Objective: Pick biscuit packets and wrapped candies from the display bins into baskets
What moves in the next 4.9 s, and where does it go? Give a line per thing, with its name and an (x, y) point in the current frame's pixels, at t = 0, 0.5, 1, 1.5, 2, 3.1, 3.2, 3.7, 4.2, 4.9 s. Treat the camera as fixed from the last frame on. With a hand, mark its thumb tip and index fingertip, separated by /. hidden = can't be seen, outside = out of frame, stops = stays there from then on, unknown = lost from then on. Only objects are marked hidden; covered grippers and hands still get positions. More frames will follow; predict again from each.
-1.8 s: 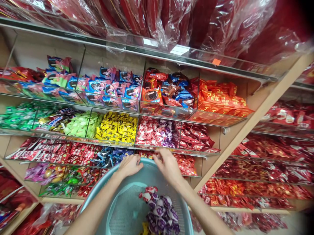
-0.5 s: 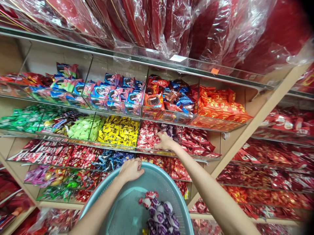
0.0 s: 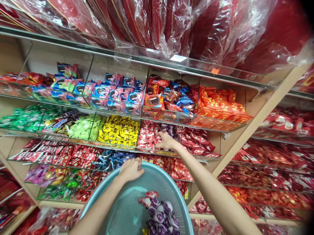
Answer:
light blue plastic basket: (136, 206) (136, 206) (137, 206) (136, 206) (138, 214) (137, 215) (137, 214) (137, 211) (137, 210) (136, 205)
handful of red-and-white candies: hidden hidden (159, 139) (163, 136) (157, 183) (145, 209) (145, 209) (141, 211) stops
right hand: (155, 148)/(156, 135) (155, 145)/(157, 135) (155, 146)/(156, 136) (165, 136)/(164, 130) (160, 187)/(154, 171) (144, 207)/(141, 205) (145, 205)/(142, 204) (148, 196)/(146, 195) (162, 137)/(157, 134) (160, 134)/(159, 132)

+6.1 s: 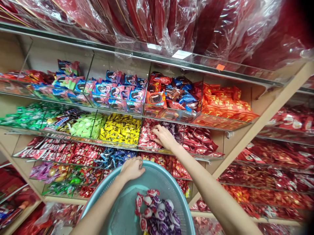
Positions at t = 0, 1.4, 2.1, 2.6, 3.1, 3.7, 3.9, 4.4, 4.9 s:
handful of red-and-white candies: (154, 136) (146, 189) (146, 188) (146, 188) (146, 188) (146, 188) (146, 188) hidden hidden
handful of red-and-white candies: hidden hidden hidden hidden (155, 133) (156, 131) (157, 148) (148, 190) (149, 190)
right hand: (154, 139)/(151, 133) (145, 192)/(145, 182) (156, 139)/(155, 135) (157, 139)/(156, 130) (155, 135)/(152, 128) (156, 135)/(155, 127) (157, 152)/(154, 142) (153, 193)/(147, 187) (156, 190)/(151, 179)

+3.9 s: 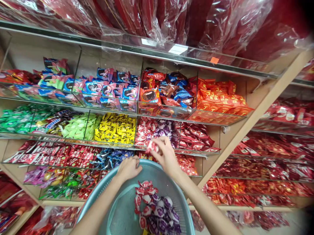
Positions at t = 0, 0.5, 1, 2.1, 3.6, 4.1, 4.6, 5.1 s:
light blue plastic basket: (136, 203) (136, 204) (136, 206) (136, 203) (135, 214) (135, 208) (134, 201) (134, 198)
handful of red-and-white candies: (153, 147) (146, 189) (147, 188) (146, 192) (146, 192) hidden hidden hidden
purple-and-white wrapped candy: hidden hidden hidden (158, 140) (162, 179) (156, 195) (155, 195) hidden
right hand: (153, 151)/(150, 140) (151, 191)/(146, 186) (155, 188)/(149, 177) (155, 141)/(153, 140) (167, 182)/(163, 171) (160, 198)/(158, 192) (160, 133)/(160, 132) (156, 134)/(158, 132)

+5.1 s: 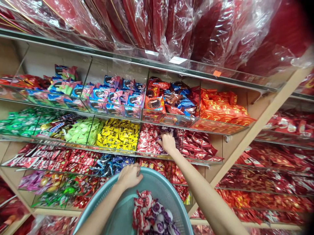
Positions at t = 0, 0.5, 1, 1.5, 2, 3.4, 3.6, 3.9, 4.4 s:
light blue plastic basket: (134, 209) (134, 205) (134, 201) (134, 200) (134, 205) (135, 220) stops
handful of red-and-white candies: hidden hidden hidden (153, 133) (154, 133) (143, 197) stops
right hand: (158, 140)/(160, 138) (170, 141)/(170, 140) (163, 141)/(164, 137) (151, 135)/(153, 129) (152, 132)/(153, 131) (150, 195)/(147, 188) (150, 195)/(148, 188) (150, 194)/(148, 188) (129, 209)/(130, 207)

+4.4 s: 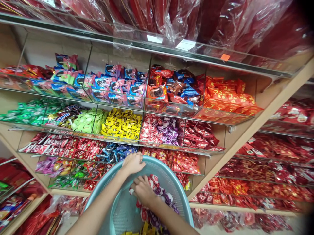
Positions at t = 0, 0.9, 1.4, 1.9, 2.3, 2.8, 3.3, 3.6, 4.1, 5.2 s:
light blue plastic basket: (138, 200) (138, 200) (139, 197) stops
right hand: (133, 191)/(134, 190) (147, 177)/(146, 175) (159, 140)/(159, 139) (157, 134)/(157, 134) (155, 133)/(156, 134) (150, 138)/(155, 138) (148, 142)/(156, 139) (149, 142)/(155, 137) (147, 141)/(156, 142) (145, 142)/(153, 140)

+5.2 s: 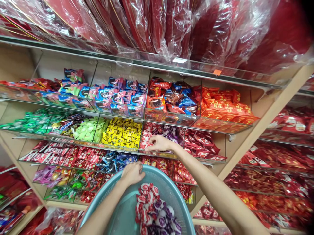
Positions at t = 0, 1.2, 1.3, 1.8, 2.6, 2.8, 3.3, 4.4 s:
light blue plastic basket: (138, 208) (138, 208) (138, 208) (138, 210) (137, 217) stops
handful of red-and-white candies: (151, 144) (151, 144) (151, 144) (155, 143) (146, 199) (145, 199) (145, 198) (147, 196)
right hand: (145, 151)/(153, 148) (147, 149)/(150, 148) (146, 150)/(149, 148) (149, 145)/(150, 145) (145, 204)/(146, 196) (146, 208)/(145, 201) (154, 206)/(144, 199) (151, 226)/(145, 217)

